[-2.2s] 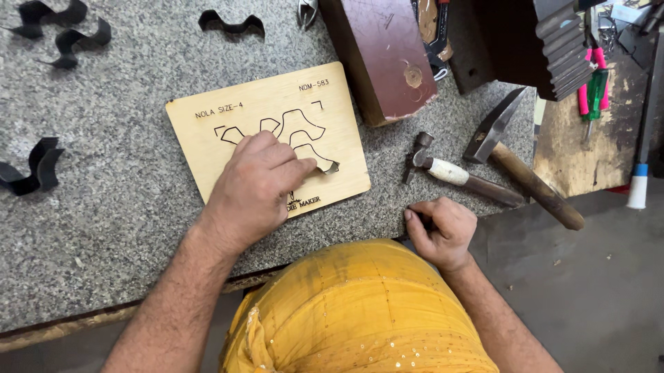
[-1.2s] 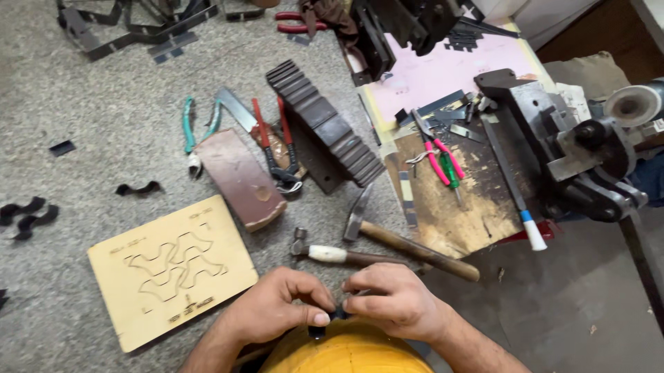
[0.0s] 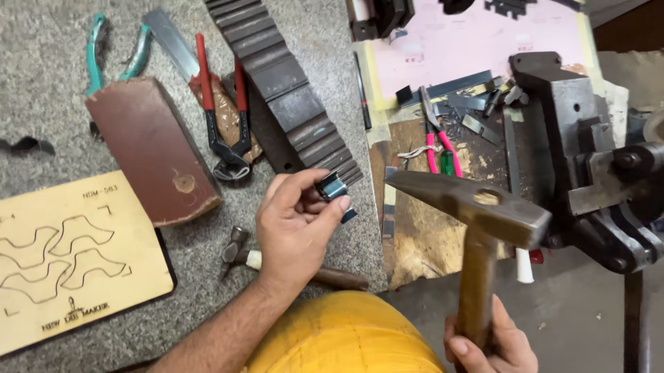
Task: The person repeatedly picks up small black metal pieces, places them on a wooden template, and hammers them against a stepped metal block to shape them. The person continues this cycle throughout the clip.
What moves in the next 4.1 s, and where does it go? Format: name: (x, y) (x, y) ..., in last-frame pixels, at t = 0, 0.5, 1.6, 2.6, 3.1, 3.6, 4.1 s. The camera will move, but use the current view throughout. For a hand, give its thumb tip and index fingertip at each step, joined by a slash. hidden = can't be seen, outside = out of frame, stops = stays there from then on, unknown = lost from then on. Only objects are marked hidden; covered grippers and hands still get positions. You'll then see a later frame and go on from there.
small bent black metal strip: (335, 194) (336, 196) (335, 194) (227, 285) outside (113, 331) (104, 288)
cross-peen hammer with wooden handle: (479, 259) (423, 265) (423, 264) (363, 246) (386, 252) stops
left hand: (343, 199)/(330, 173) (349, 206)/(335, 181) (348, 201)/(335, 178) (224, 287)/(223, 254) outside/(190, 371) (89, 354)/(98, 335) (86, 306)/(85, 287)
right hand: (457, 340)/(484, 291) (430, 337)/(461, 293) (426, 337)/(459, 293) (400, 300)/(397, 267) outside (132, 361)/(130, 331) (151, 320)/(149, 303)

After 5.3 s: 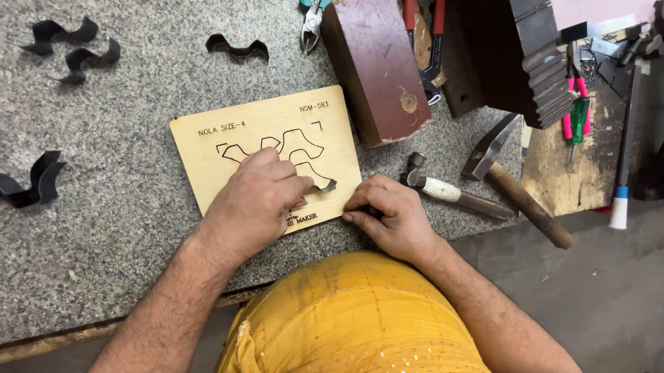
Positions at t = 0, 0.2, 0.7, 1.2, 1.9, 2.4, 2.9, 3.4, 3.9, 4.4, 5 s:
small bent black metal strip: (323, 188) (324, 189) (325, 188) (324, 188) (328, 189) (310, 193) (304, 199) (306, 199) (337, 199) (423, 169) (495, 86)
cross-peen hammer with wooden handle: (514, 193) (514, 193) (514, 193) (514, 193) (514, 193) (514, 193) (514, 193) (514, 193) (514, 193) (515, 209) (472, 203)
left hand: (304, 202)/(309, 186) (303, 202)/(310, 187) (303, 200)/(310, 187) (302, 199)/(310, 189) (307, 199)/(313, 190) (294, 211)/(299, 187) (274, 208)/(280, 173) (272, 203)/(280, 170) (337, 232)/(330, 195) (422, 186)/(420, 173) (494, 90)/(485, 75)
right hand: (345, 218)/(351, 208) (347, 218)/(352, 208) (347, 219)/(353, 208) (347, 220)/(352, 208) (348, 217)/(355, 202) (328, 202)/(327, 187) (319, 195)/(320, 183) (322, 191)/(321, 181) (352, 209)/(352, 201) (510, 204)/(525, 190) (511, 229)/(513, 206)

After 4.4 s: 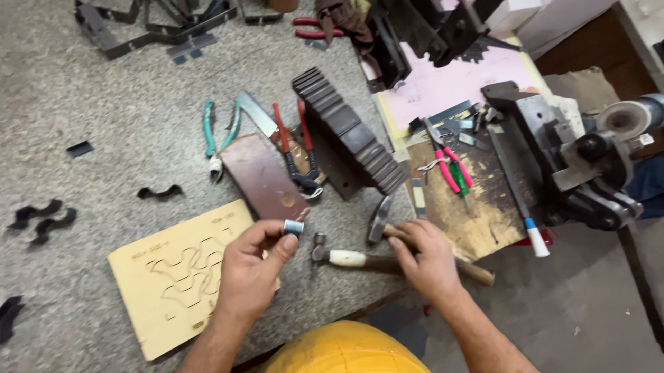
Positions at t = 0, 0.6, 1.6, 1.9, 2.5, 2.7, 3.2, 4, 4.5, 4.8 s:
small bent black metal strip: (293, 228) (345, 158) (347, 145) (353, 146) (352, 142) (346, 152) (300, 265) (236, 308) (228, 295) (224, 292)
cross-peen hammer with wooden handle: (423, 247) (406, 250) (403, 146) (409, 146) (424, 160) (452, 201) (406, 237) (418, 243) stops
left hand: (293, 241)/(294, 232) (343, 161)/(337, 153) (345, 151)/(343, 156) (346, 153)/(345, 158) (348, 148)/(345, 154) (337, 165)/(338, 159) (305, 263)/(299, 254) (232, 324)/(224, 313) (216, 314)/(209, 284) (213, 315)/(209, 283)
right hand: (394, 241)/(402, 227) (428, 265)/(424, 244) (426, 168)/(407, 131) (424, 165)/(411, 126) (435, 185)/(431, 144) (456, 230)/(463, 191) (419, 258)/(417, 231) (247, 308)/(247, 295) (240, 289)/(240, 279) (237, 284)/(236, 273)

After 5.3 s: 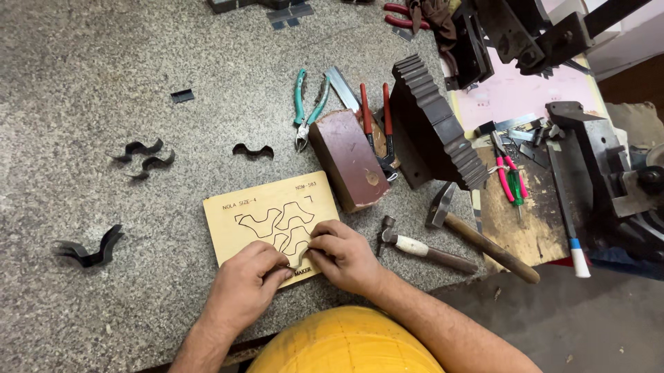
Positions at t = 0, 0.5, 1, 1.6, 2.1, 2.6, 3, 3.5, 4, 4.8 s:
small bent black metal strip: (298, 262) (297, 261) (297, 261) (297, 261) (299, 262) (300, 261) (301, 256) (299, 252) stops
left hand: (291, 273)/(284, 262) (290, 276)/(282, 261) (291, 275)/(285, 258) (291, 273)/(285, 260) (290, 272)/(286, 262) (291, 270)/(287, 260) (280, 271)/(280, 255) (281, 271)/(282, 254) (283, 268)/(282, 252) (289, 261)/(286, 245)
right hand: (310, 255)/(312, 244) (310, 255)/(312, 245) (309, 255)/(311, 245) (309, 254)/(311, 244) (310, 255)/(312, 245) (313, 253)/(315, 243) (314, 250)/(313, 240) (312, 243)/(311, 236) stops

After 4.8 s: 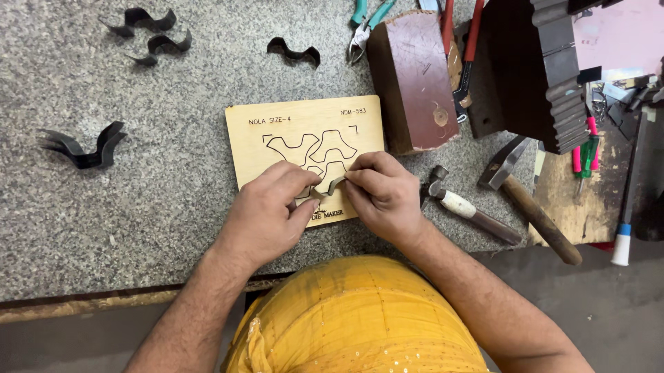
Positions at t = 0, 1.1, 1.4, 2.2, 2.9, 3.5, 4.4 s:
small bent black metal strip: (329, 189) (328, 184) (328, 186) (411, 197) (520, 180) (550, 162) (551, 155)
cross-peen hammer with wooden handle: (527, 207) (527, 207) (527, 207) (527, 207) (491, 216) (592, 227) (571, 228)
left hand: (317, 202)/(317, 182) (311, 200)/(310, 177) (310, 202)/(311, 180) (404, 208)/(407, 195) (531, 203)/(514, 160) (565, 174)/(544, 138) (575, 166)/(546, 134)
right hand: (347, 182)/(348, 175) (347, 184)/(346, 173) (348, 185)/(345, 174) (418, 238)/(430, 224) (517, 255)/(528, 243) (585, 292)/(602, 255) (586, 291)/(622, 255)

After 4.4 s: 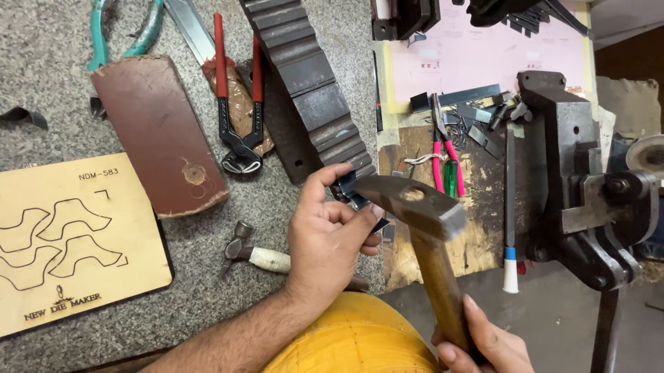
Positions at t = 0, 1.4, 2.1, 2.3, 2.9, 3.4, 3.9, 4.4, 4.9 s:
small bent black metal strip: (355, 197) (354, 197) (354, 199) (298, 226) (95, 287) (75, 312) (87, 283) stops
cross-peen hammer with wooden handle: (434, 264) (433, 266) (451, 255) (442, 271) (380, 263) (373, 256) stops
left hand: (376, 209)/(351, 170) (373, 207)/(351, 169) (373, 212)/(348, 170) (313, 245)/(292, 199) (111, 290)/(70, 258) (93, 319)/(74, 290) (62, 310)/(55, 282) (59, 303)/(57, 285) (60, 302)/(63, 277)
right hand: (447, 345)/(469, 301) (443, 344)/(464, 298) (454, 336)/(481, 289) (451, 331)/(476, 293) (330, 314)/(341, 283) (97, 325)/(94, 306) (112, 280)/(101, 270) (108, 278)/(88, 267) (109, 278)/(93, 268)

